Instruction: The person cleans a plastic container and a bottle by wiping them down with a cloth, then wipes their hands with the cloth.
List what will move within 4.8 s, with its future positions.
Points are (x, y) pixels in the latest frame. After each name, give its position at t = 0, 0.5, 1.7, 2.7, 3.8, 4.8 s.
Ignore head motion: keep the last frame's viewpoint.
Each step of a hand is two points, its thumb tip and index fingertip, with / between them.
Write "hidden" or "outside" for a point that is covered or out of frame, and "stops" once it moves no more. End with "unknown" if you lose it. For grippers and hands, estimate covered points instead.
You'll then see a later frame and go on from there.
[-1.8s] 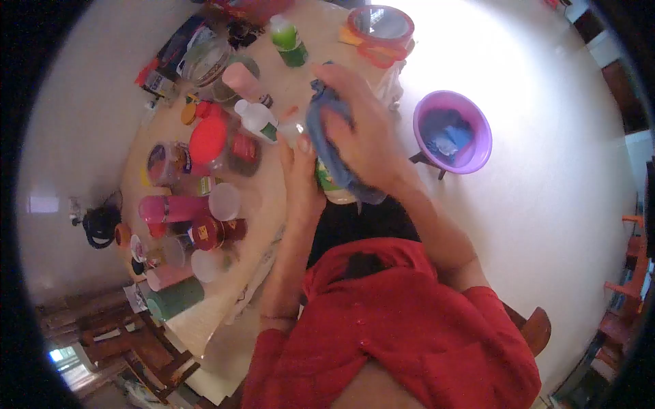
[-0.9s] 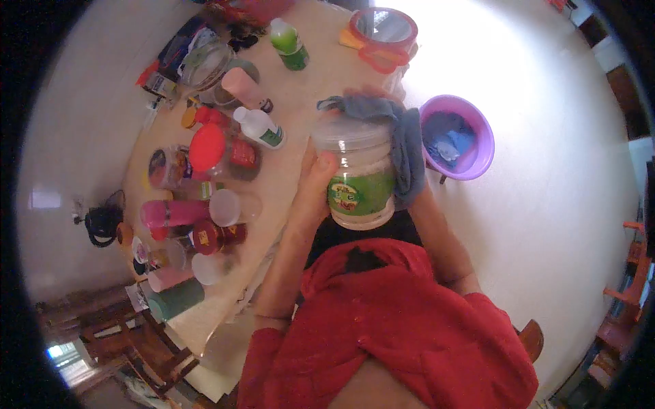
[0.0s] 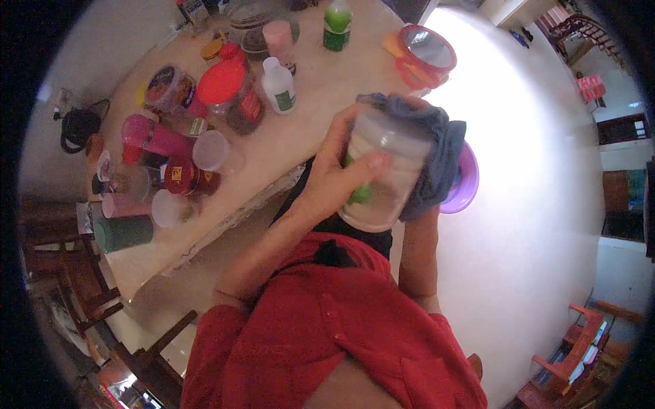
clear plastic jar with green label: (385, 169) (351, 151) (329, 121) (383, 156) (343, 139) (350, 154)
blue cloth: (438, 153) (381, 138) (359, 140) (413, 163) (373, 166) (392, 183)
left hand: (393, 167)/(372, 107) (362, 136)/(347, 106) (328, 128)/(337, 115) (382, 141)/(361, 101) (309, 111)/(338, 104) (321, 125)/(329, 115)
right hand: (424, 128)/(410, 108) (377, 159)/(375, 117) (352, 168)/(355, 114) (409, 159)/(425, 130) (356, 195)/(391, 143) (390, 186)/(409, 146)

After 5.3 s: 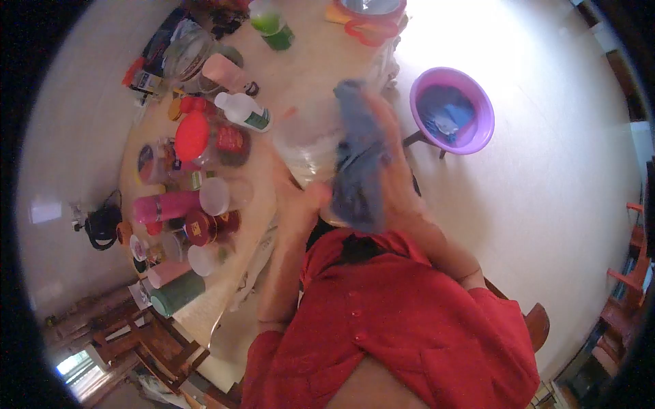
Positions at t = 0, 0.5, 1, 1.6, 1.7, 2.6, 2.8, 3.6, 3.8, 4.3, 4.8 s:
clear plastic jar with green label: (313, 155) (315, 157) (343, 212) (369, 192) (356, 176) (303, 118) (310, 122) (345, 125) (314, 139) (342, 190) (311, 149)
blue cloth: (358, 158) (350, 153) (339, 152) (376, 137) (371, 110) (347, 137) (378, 112) (403, 103) (361, 138) (313, 146) (352, 128)
left hand: (330, 175)/(293, 121) (293, 141)/(296, 124) (316, 146)/(326, 127) (373, 203)/(355, 142) (356, 182)/(335, 131) (268, 121)/(312, 96) (273, 129)/(285, 114) (321, 167)/(256, 110) (281, 138)/(266, 111) (305, 143)/(308, 124) (275, 134)/(273, 115)
right hand: (348, 157)/(358, 98) (352, 167)/(351, 111) (341, 174)/(325, 139) (348, 122)/(332, 123) (358, 116)/(341, 107) (333, 167)/(343, 108) (380, 119)/(362, 97) (409, 118)/(391, 99) (358, 143)/(353, 95) (320, 139)/(291, 105) (333, 155)/(340, 113)

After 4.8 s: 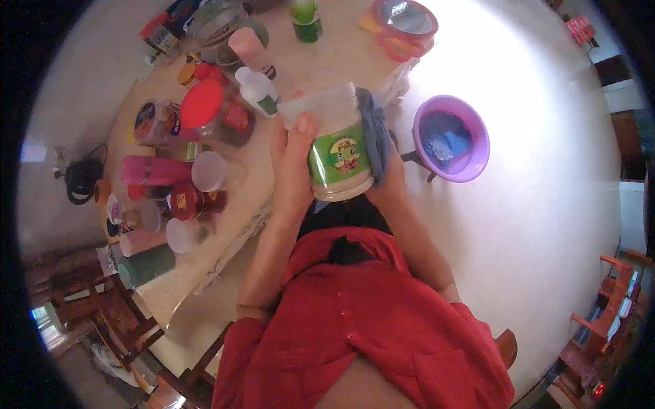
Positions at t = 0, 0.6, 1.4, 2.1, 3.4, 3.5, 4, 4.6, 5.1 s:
clear plastic jar with green label: (333, 143) (350, 130) (354, 145) (358, 156) (348, 132) (343, 134) (349, 153) (338, 122) (356, 151)
blue cloth: (375, 133) (353, 192) (354, 129) (371, 100) (391, 131) (379, 140) (377, 103) (361, 182) (393, 116)
left hand: (305, 120)/(301, 101) (373, 166)/(306, 103) (375, 178)/(364, 133) (364, 154)/(342, 118) (366, 146)/(321, 95) (363, 139)/(317, 92) (312, 127)/(324, 110) (369, 150)/(295, 95) (355, 146)/(327, 102)
right hand: (349, 154)/(367, 117) (376, 136)/(362, 123) (351, 168)/(340, 141) (383, 111)/(361, 103) (398, 127)/(387, 103) (386, 134)/(391, 97) (383, 118)/(364, 115) (376, 133)/(350, 120) (396, 123)/(375, 112)

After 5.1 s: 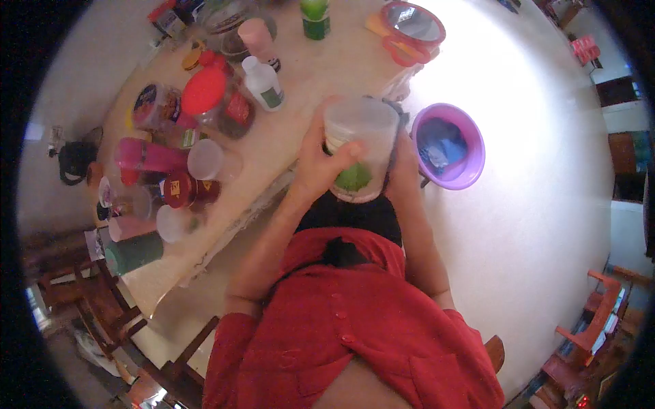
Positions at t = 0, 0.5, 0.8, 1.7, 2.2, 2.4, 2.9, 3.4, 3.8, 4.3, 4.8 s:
clear plastic jar with green label: (360, 148) (373, 143) (347, 136) (328, 123) (343, 148) (362, 147) (354, 138) (339, 147) (331, 119) (330, 101) (322, 131)
blue cloth: (397, 118) (410, 117) (378, 132) (349, 140) (384, 109) (394, 115) (399, 113) (375, 107) (381, 127) (357, 139) (342, 120)
left hand: (360, 143)/(335, 97) (373, 152)/(344, 113) (361, 142)/(344, 110) (287, 106)/(301, 104) (324, 121)/(320, 110) (361, 140)/(341, 104) (374, 154)/(334, 91) (315, 124)/(322, 106) (283, 91)/(320, 84) (290, 88)/(336, 82) (319, 109)/(297, 92)
right hand: (400, 125)/(380, 112) (421, 120)/(410, 102) (374, 153)/(389, 120) (347, 160)/(357, 126) (383, 117)/(378, 100) (403, 118)/(381, 101) (400, 124)/(391, 108) (379, 116)/(358, 107) (363, 138)/(379, 113) (316, 169)/(319, 143) (354, 122)/(349, 90)

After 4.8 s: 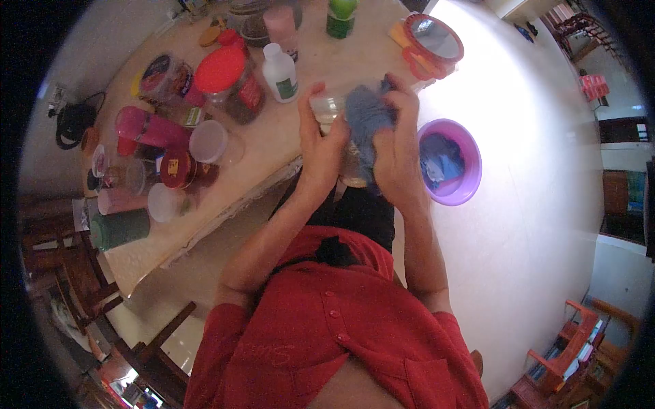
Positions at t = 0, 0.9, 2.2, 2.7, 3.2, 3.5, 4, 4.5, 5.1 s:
clear plastic jar with green label: (340, 131) (385, 136) (364, 111) (396, 133) (415, 140) (398, 135) (383, 151) (352, 127) (356, 109)
blue cloth: (366, 125) (422, 132) (389, 146) (401, 188) (405, 187) (437, 159) (424, 143) (396, 153) (372, 161)
left hand: (342, 109)/(321, 88) (394, 170)/(371, 102) (390, 126)/(349, 83) (414, 177)/(382, 93) (413, 213)/(401, 107) (414, 190)/(370, 90) (397, 156)/(365, 88) (327, 101)/(325, 83) (379, 134)/(297, 74)
right hand: (377, 129)/(379, 96) (424, 140)/(424, 117) (391, 144)/(394, 131) (389, 135)/(397, 112) (396, 149)/(402, 128) (397, 183)/(417, 171) (424, 133)/(412, 112) (376, 157)/(393, 125) (377, 151)/(372, 135)

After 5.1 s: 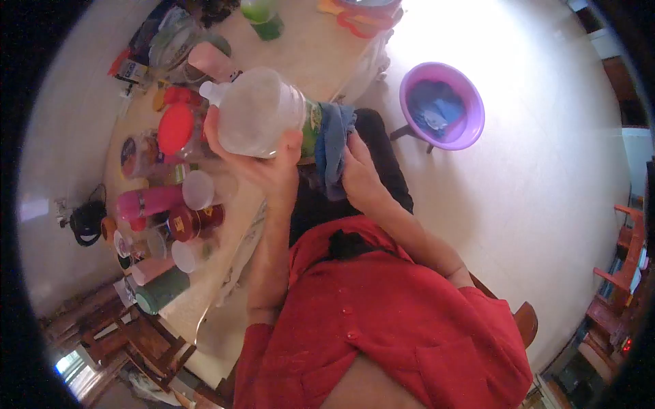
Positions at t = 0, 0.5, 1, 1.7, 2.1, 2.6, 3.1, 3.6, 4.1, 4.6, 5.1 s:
clear plastic jar with green label: (271, 117) (257, 125) (268, 124) (303, 160) (312, 147) (278, 132) (316, 125) (294, 120) (291, 132) (266, 101) (343, 116)
blue cloth: (334, 148) (346, 132) (348, 111) (302, 138) (319, 113) (330, 129) (358, 191) (344, 115) (349, 119) (341, 160) (377, 70)
left hand: (302, 130)/(209, 116) (249, 126)/(199, 119) (289, 125)/(219, 110) (342, 166)/(302, 116) (348, 173)/(299, 107) (289, 125)/(256, 105) (350, 166)/(287, 89) (337, 143)/(263, 93) (257, 125)/(256, 111) (310, 109)/(220, 91) (369, 167)/(291, 103)
right hand: (333, 137)/(324, 122) (342, 144)/(352, 116) (351, 110)/(361, 82) (313, 182)/(287, 121) (301, 109)/(296, 95) (343, 130)/(331, 94) (371, 79)/(336, 82) (358, 131)/(356, 79) (372, 85)/(322, 81) (363, 107)/(323, 100) (421, 81)/(368, 60)

